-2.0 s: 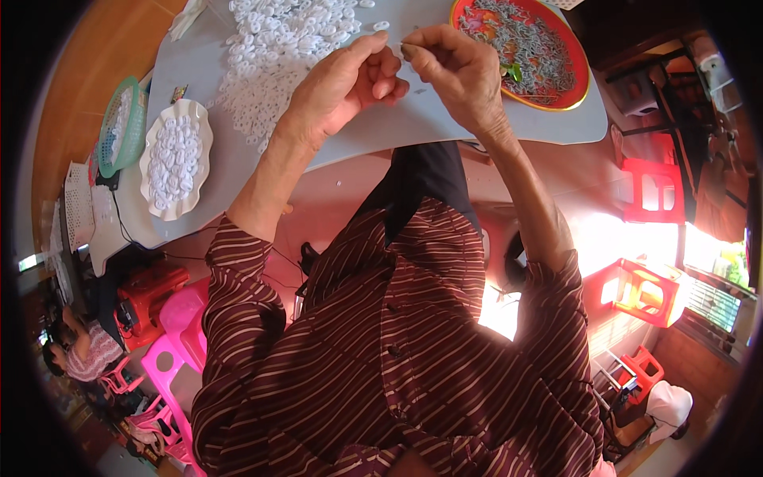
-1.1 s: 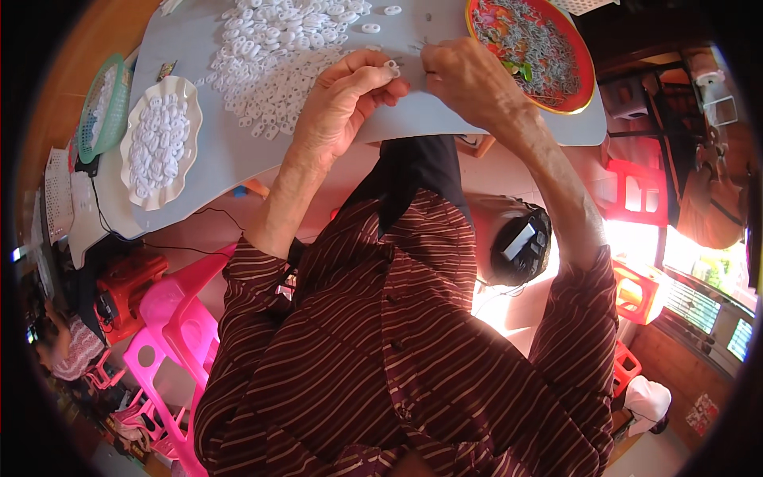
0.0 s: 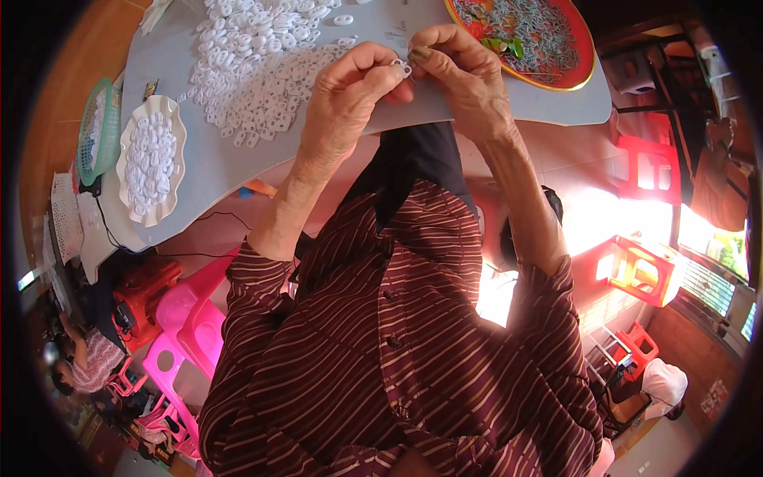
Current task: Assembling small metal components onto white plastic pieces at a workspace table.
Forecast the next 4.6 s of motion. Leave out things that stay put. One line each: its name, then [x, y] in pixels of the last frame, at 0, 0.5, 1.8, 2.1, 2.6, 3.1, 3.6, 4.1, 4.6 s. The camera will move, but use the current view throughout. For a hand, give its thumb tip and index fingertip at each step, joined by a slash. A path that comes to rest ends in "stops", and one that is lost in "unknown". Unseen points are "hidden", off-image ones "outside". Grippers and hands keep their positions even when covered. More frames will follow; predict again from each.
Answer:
left hand: [399, 70]/[406, 74] [397, 69]/[396, 73] [405, 67]/[412, 67] [401, 68]/[409, 65] [405, 74]/[410, 73] [398, 69]/[409, 72] [387, 70]/[407, 78] [370, 25]/[369, 40] outside
right hand: [419, 53]/[413, 46] [417, 57]/[412, 44] [421, 54]/[419, 42] [416, 57]/[413, 45] [410, 61]/[410, 62] [414, 56]/[412, 64] [411, 82]/[397, 64] [416, 62]/[412, 63] [413, 63]/[404, 57]

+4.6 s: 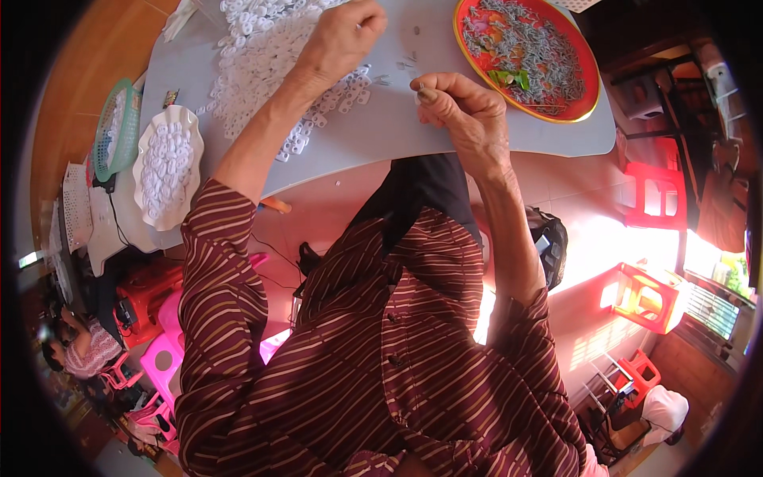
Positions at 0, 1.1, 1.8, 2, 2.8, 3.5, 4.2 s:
white oval plastic cap: hidden [411, 70] [416, 75] [414, 78] [417, 96] [421, 88] hidden
left hand: [379, 26]/[379, 24] [398, 67]/[409, 71] [410, 72]/[408, 83] [403, 70]/[404, 80] [409, 89]/[402, 103] [409, 84]/[406, 97] [366, 81]/[373, 117]
right hand: [421, 94]/[414, 88] [422, 90]/[423, 69] [421, 90]/[423, 66] [407, 99]/[415, 68] [406, 108]/[416, 94] [413, 101]/[416, 90] outside

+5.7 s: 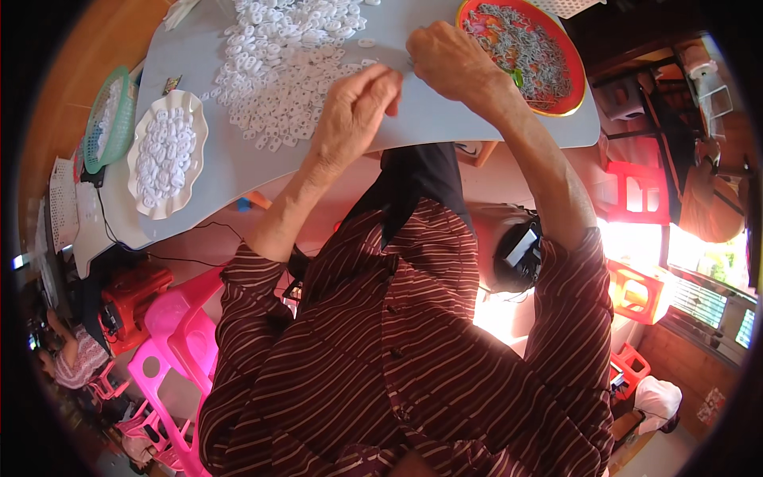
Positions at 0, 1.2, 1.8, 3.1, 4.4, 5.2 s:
flat white plastic plate with holes: hidden hidden hidden [402, 67] hidden [418, 66]
left hand: [394, 72]/[391, 94] [372, 42]/[377, 36] [350, 46]/[356, 38] [397, 63]/[404, 66] unknown
right hand: [424, 54]/[429, 54] [416, 46]/[416, 44] [419, 62]/[422, 56] [429, 67]/[424, 61] [428, 70]/[430, 53] [431, 69]/[435, 56]

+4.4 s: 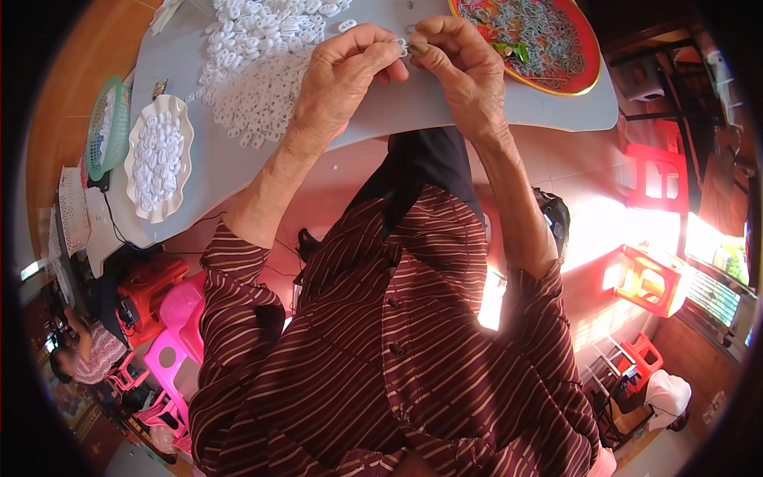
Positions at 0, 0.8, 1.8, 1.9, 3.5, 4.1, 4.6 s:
right hand: [417, 48]/[419, 29] [421, 46]/[425, 32] [413, 50]/[411, 53] [413, 49]/[411, 54] [409, 50]/[410, 56] [410, 49]/[409, 54] [415, 39]/[406, 50]

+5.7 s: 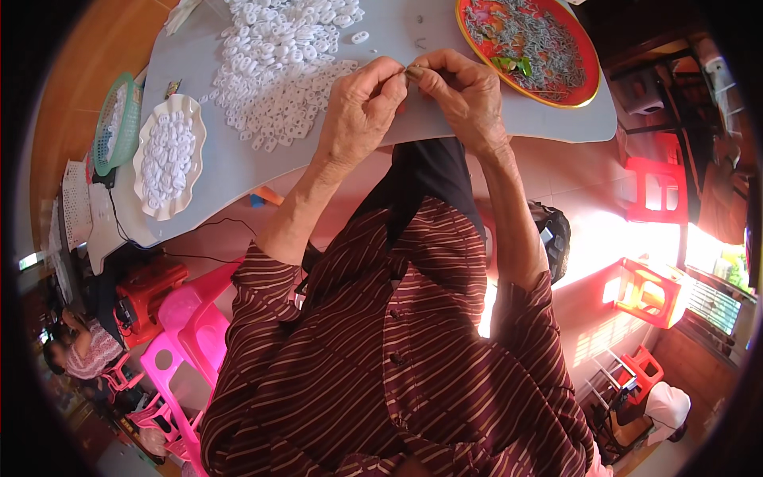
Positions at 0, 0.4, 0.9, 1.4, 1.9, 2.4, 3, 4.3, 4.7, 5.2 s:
flat white plastic plate with holes: [407, 73] [411, 69] [416, 64] [420, 57] [416, 68] [411, 67] [414, 75] [415, 74] [412, 78] [421, 77]
left hand: [402, 76]/[402, 81] [337, 43]/[344, 40] [410, 65]/[405, 64] [417, 58]/[423, 62] [412, 68]/[411, 70] [403, 65]/[410, 69] [405, 68]/[414, 78] [410, 77]/[417, 77] [410, 85]/[420, 83] [412, 78]/[422, 76]
right hand: [416, 71]/[417, 73] [423, 64]/[421, 66] [424, 68]/[420, 67] [431, 61]/[427, 60] [427, 63]/[422, 66] [428, 70]/[421, 63] [431, 73]/[426, 59] [427, 62]/[424, 76] [422, 71]/[421, 79] [434, 59]/[426, 65]

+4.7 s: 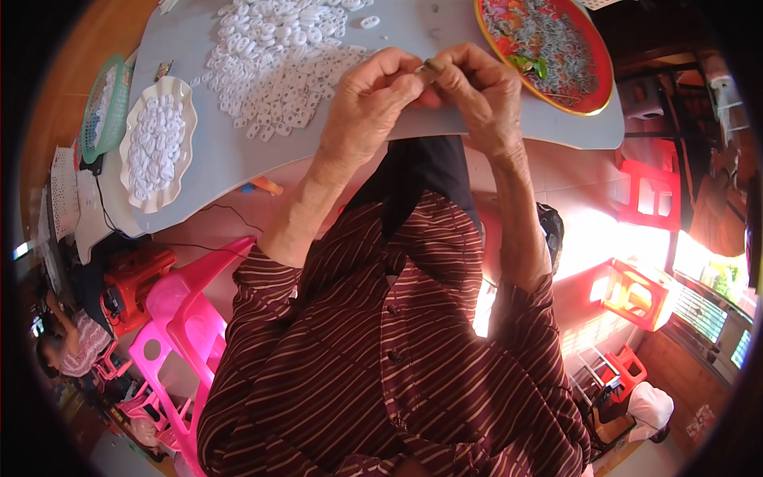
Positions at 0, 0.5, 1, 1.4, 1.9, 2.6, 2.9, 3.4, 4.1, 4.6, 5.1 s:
white oval plastic cap: hidden hidden hidden hidden [401, 23] [423, 48] [433, 46] [429, 50] [429, 60] [433, 67] [430, 55]
left hand: [421, 76]/[431, 75] [423, 70]/[433, 68] [423, 68]/[433, 70] [367, 19]/[369, 8] [387, 30]/[385, 28] [424, 40]/[412, 48] [430, 45]/[419, 47] [423, 40]/[416, 49] [421, 50]/[414, 63] [422, 54]/[415, 73] [419, 47]/[414, 63]
right hand: [434, 63]/[432, 71] [449, 52]/[439, 57] [438, 57]/[434, 62] [445, 53]/[435, 54] [438, 60]/[436, 36] [435, 68]/[433, 38] [439, 62]/[438, 35] [421, 73]/[429, 40] [418, 74]/[428, 60] [421, 74]/[432, 66] [427, 72]/[428, 47]

